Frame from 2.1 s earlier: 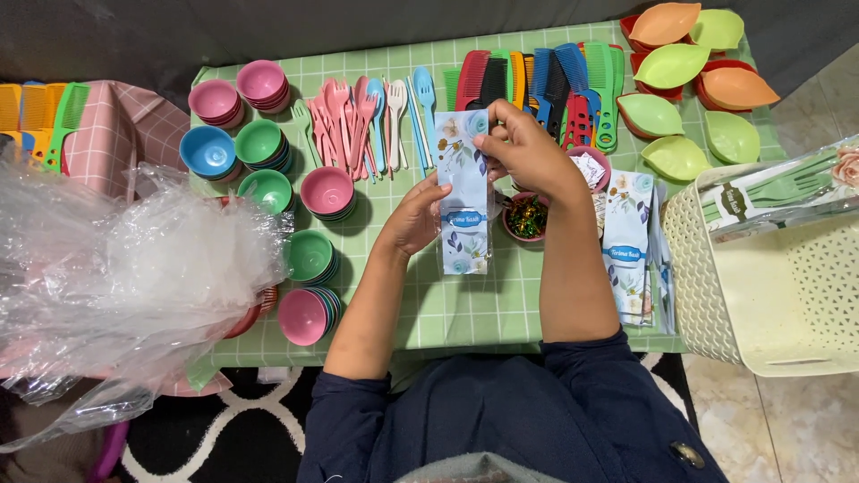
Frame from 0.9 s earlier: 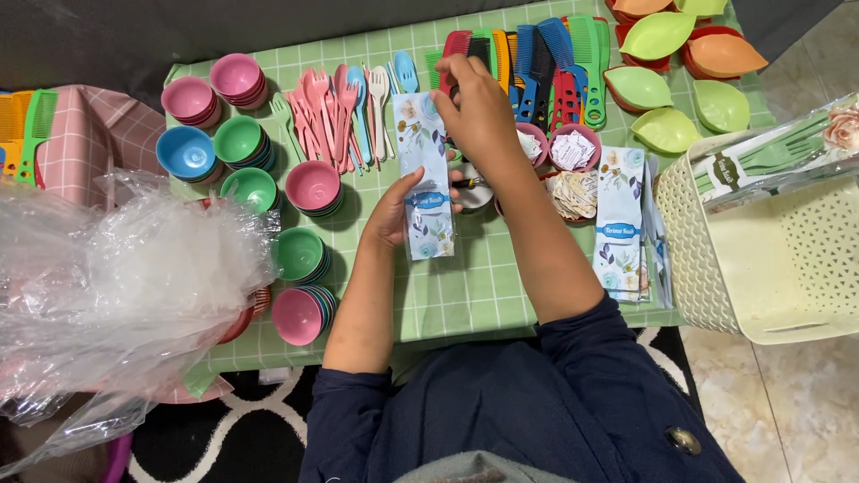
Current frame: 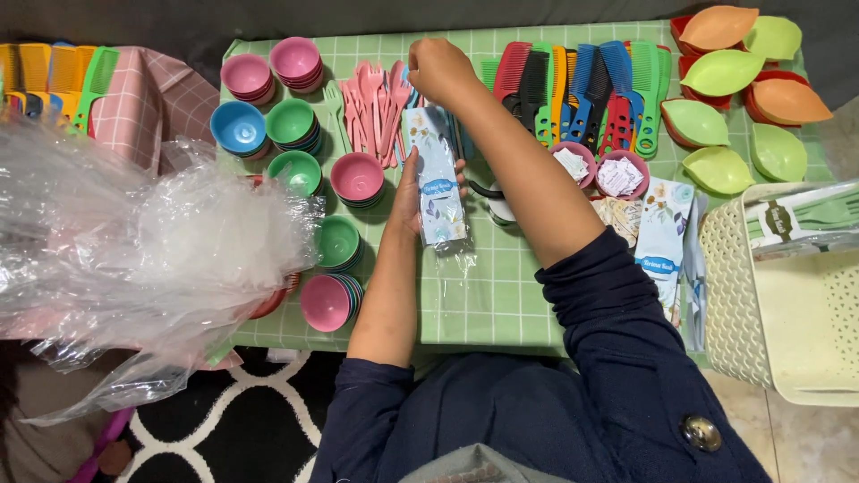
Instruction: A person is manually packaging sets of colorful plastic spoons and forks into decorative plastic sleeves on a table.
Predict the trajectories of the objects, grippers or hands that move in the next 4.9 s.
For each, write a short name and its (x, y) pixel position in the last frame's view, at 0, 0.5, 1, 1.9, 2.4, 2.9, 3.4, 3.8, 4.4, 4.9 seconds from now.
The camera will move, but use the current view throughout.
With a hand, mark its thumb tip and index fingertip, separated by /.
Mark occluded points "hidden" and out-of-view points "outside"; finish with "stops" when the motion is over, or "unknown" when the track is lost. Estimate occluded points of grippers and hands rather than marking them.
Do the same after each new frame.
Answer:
floral card in clear plastic sleeve: (436, 178) (440, 181) (440, 178) (440, 179) (433, 164) (471, 199) (469, 208) (466, 210) stops
pink plastic spoon: hidden hidden (393, 93) (408, 65) (452, 78) (506, 94) (487, 129) (487, 136) (489, 141) (490, 156)
pink plastic fork: hidden hidden (396, 93) (414, 66) (461, 77) (521, 92) (501, 128) (495, 136) (490, 143) (487, 159)
left hand: (416, 149)/(454, 157) (405, 149)/(460, 164) (407, 148)/(459, 157) (412, 149)/(459, 153) (401, 135)/(455, 141) (462, 174)/(494, 182) (453, 178)/(495, 192) (465, 190)/(492, 193) (469, 195)/(496, 197) (455, 186)/(496, 196)
right hand: (422, 73)/(417, 76) (405, 79)/(395, 77) (414, 69)/(398, 73) (431, 19)/(428, 19) unknown

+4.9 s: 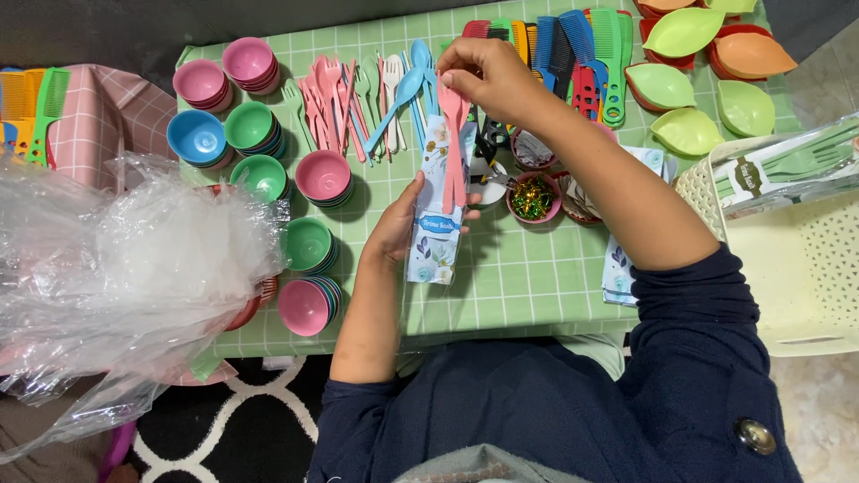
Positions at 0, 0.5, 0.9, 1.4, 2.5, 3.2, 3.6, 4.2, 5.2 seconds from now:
floral card in clear plastic sleeve: (440, 203) (438, 206) (438, 206) (435, 205) (434, 214) (454, 169) (455, 165) (459, 172) (417, 152)
pink plastic spoon: (454, 141) (445, 140) (446, 141) (445, 146) (441, 165) (472, 121) (475, 118) (475, 122) (416, 112)
pink plastic fork: (451, 144) (451, 140) (448, 141) (444, 147) (438, 168) (463, 125) (467, 122) (462, 127) hidden
left hand: (422, 174)/(466, 181) (438, 185)/(467, 188) (438, 185)/(464, 187) (425, 174)/(462, 186) (422, 175)/(458, 184) (452, 227)/(468, 183) (451, 209)/(465, 187) (452, 219)/(463, 187) (421, 203)/(424, 167)
right hand: (444, 74)/(439, 77) (452, 71)/(452, 76) (451, 74)/(453, 80) (442, 85)/(443, 84) (430, 106)/(430, 110) (471, 46)/(469, 48) (469, 45)/(467, 48) (470, 50)/(468, 52) (454, 101)/(445, 119)

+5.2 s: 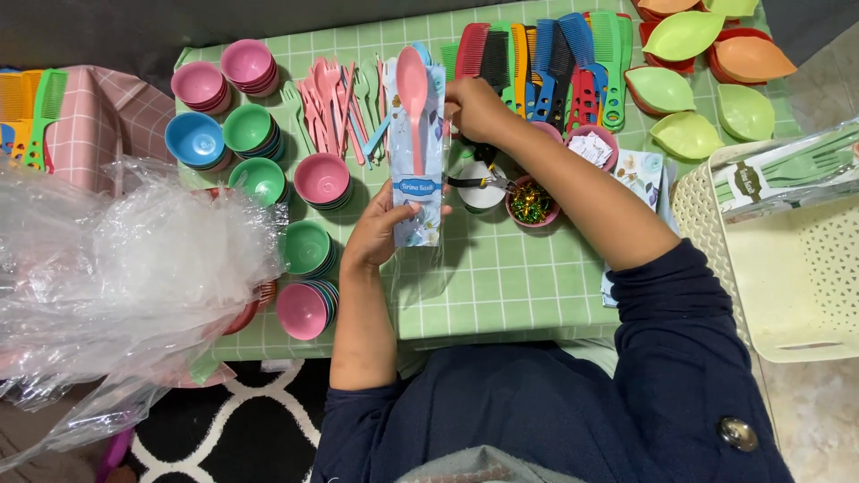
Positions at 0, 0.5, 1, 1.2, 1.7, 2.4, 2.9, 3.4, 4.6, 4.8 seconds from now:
floral card in clear plastic sleeve: (416, 156) (426, 163) (433, 166) (430, 166) (429, 169) (400, 162) (402, 162) (416, 167) (434, 176) (435, 176)
pink plastic spoon: (415, 115) (426, 117) (435, 134) (435, 157) (434, 175) (404, 167) (407, 167) (423, 173) (439, 182) (441, 182)
pink plastic fork: hidden hidden hidden hidden hidden hidden hidden (467, 17) (437, 121) (435, 135)
left hand: (420, 207)/(423, 171) (426, 211)/(430, 175) (431, 211)/(438, 178) (426, 206)/(434, 175) (424, 202)/(437, 174) (401, 193)/(407, 164) (404, 193)/(408, 162) (428, 204)/(420, 167) (437, 211)/(439, 178) (437, 210)/(439, 178)
right hand: (453, 104)/(444, 122) (443, 19)/(436, 9) (439, 67)/(427, 72) (438, 89)/(429, 98) (443, 107)/(434, 118) (438, 155)/(452, 135) (441, 141)/(442, 143) (507, 6)/(503, 20) (448, 50)/(450, 57) (441, 66)/(444, 74)

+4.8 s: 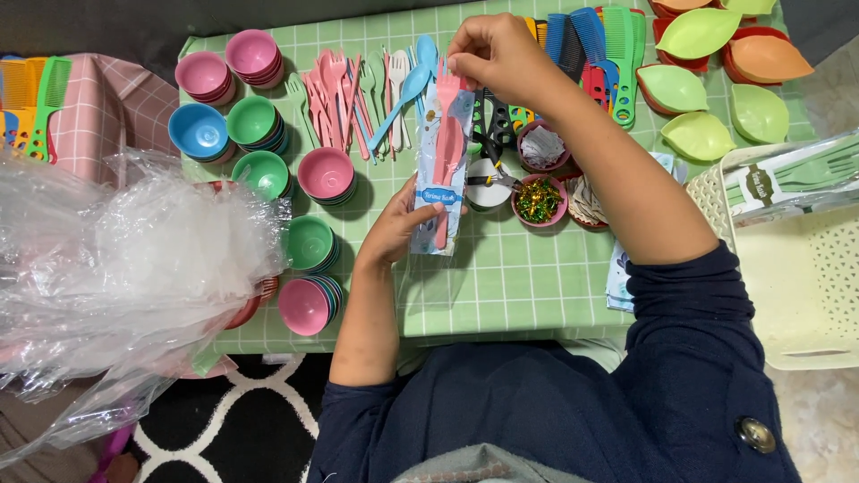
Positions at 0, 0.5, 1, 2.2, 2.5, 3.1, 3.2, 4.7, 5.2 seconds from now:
floral card in clear plastic sleeve: (442, 172) (442, 180) (442, 186) (446, 187) (447, 186) (429, 184) (430, 184) (434, 185) (435, 193)
pink plastic spoon: (447, 178) (448, 186) (448, 190) (451, 193) (451, 193) (436, 187) (437, 189) (440, 191) (440, 199)
pink plastic fork: (443, 130) (438, 160) (442, 160) (443, 190) (445, 189) (429, 186) (431, 187) (434, 189) (432, 197)
pair of pink chopsticks: hidden hidden hidden hidden hidden hidden hidden (387, 44) (360, 115)
left hand: (442, 207)/(445, 174) (439, 199)/(446, 173) (432, 190)/(446, 176) (433, 226)/(446, 170) (434, 221)/(448, 172) (421, 189)/(430, 173) (423, 189)/(432, 174) (428, 194)/(437, 175) (428, 196)/(434, 177)
right hand: (450, 59)/(454, 68) (439, 95)/(443, 101) (446, 86)/(447, 95) (449, 133)/(439, 137) (461, 131)/(442, 137) (416, 47)/(406, 58) (413, 53)/(406, 64) (383, 44)/(401, 48) (356, 102)/(354, 102)

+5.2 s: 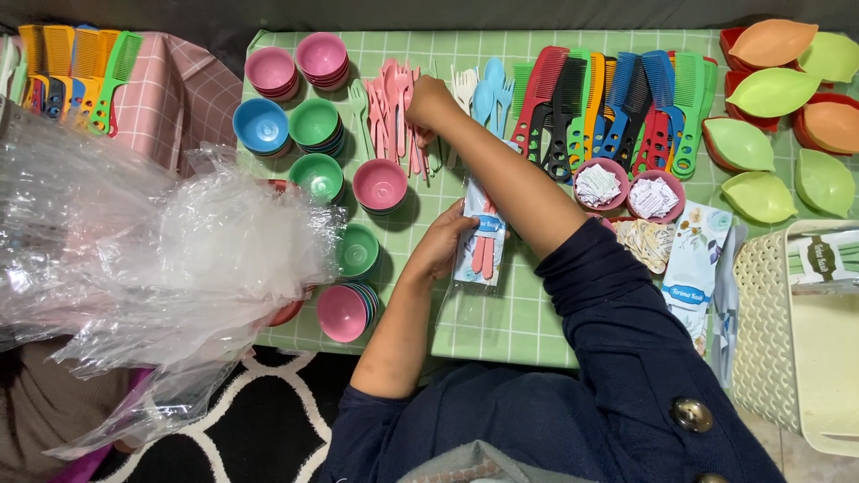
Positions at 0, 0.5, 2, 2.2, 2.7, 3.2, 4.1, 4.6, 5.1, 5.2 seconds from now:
floral card in clear plastic sleeve: (485, 219) (481, 219) (479, 200) (494, 207) (510, 221) (511, 228) (508, 230) (510, 229) stops
pink plastic spoon: (489, 225) (487, 226) (483, 206) (494, 216) (509, 233) stops
pink plastic fork: (481, 223) (479, 223) (478, 207) (489, 216) (503, 231) (506, 236) (505, 236) (506, 235) (504, 229) (503, 228)
pair of pink chopsticks: (419, 131) (413, 127) (568, 222) (638, 117) (578, 95) (542, 127) (521, 163) (522, 168) (527, 164) (528, 164)
left hand: (477, 222)/(485, 202) (477, 221)/(483, 197) (465, 221)/(472, 187) (479, 225)/(488, 195) (492, 240)/(498, 203) (503, 253)/(510, 208) (497, 262)/(506, 203) (493, 259)/(510, 212) (486, 256)/(503, 203) (487, 254)/(503, 201)
right hand: (417, 118)/(415, 118) (426, 110)/(412, 107) (550, 235)/(550, 226) (618, 127)/(639, 103) (583, 79)/(654, 9) (537, 124)/(567, 59) (521, 146)/(529, 103) (527, 145)/(537, 106) (542, 127)/(546, 103) (543, 126)/(547, 102)

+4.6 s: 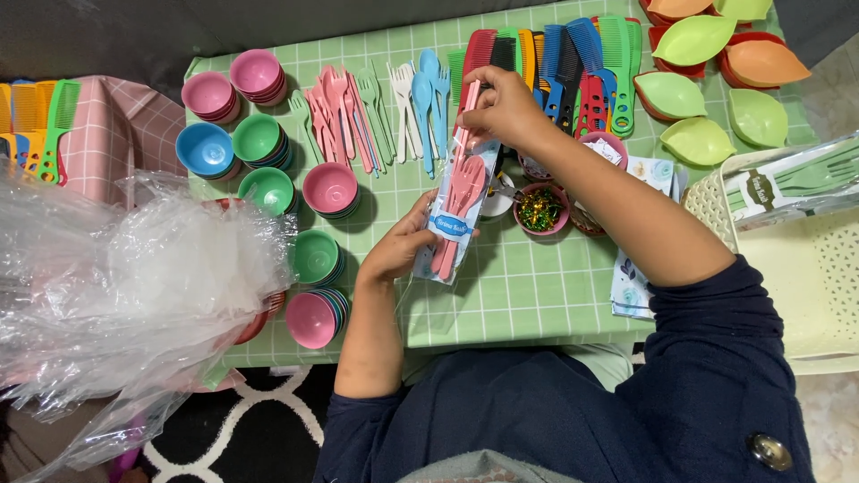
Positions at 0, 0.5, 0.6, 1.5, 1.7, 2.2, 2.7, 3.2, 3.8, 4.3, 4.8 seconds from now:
floral card in clear plastic sleeve: (455, 207) (453, 201) (453, 201) (456, 201) (452, 203) (450, 202) (448, 199) (456, 185) (474, 199) (473, 208) (473, 229)
pink plastic spoon: (458, 216) (456, 210) (456, 210) (459, 209) (455, 210) (455, 208) (454, 206) (461, 198) (476, 217) (477, 223) (475, 242)
pink plastic fork: (452, 213) (449, 208) (449, 208) (454, 207) (451, 207) (450, 205) (448, 203) (454, 196) (469, 215) (467, 223) (466, 243)
pair of pink chopsticks: (458, 146) (461, 142) (462, 141) (459, 148) (448, 171) (443, 188) (440, 195) (445, 187) (458, 209) (456, 216) (457, 236)
left hand: (443, 238)/(453, 191) (436, 236)/(446, 183) (437, 234)/(446, 181) (439, 227)/(447, 183) (433, 225)/(438, 182) (434, 230)/(445, 180) (457, 238)/(448, 178) (456, 218)/(439, 167) (469, 238)/(458, 182) (469, 247)/(465, 191) (474, 235)/(472, 180)
right hand: (457, 122)/(461, 84) (467, 103)/(468, 80) (468, 101)/(468, 78) (470, 98)/(463, 90) (457, 117)/(451, 107) (461, 121)/(444, 115) (456, 133)/(442, 127) (455, 135)/(457, 134) (473, 167)/(477, 173) (503, 114)/(488, 116) (490, 140)/(491, 157)

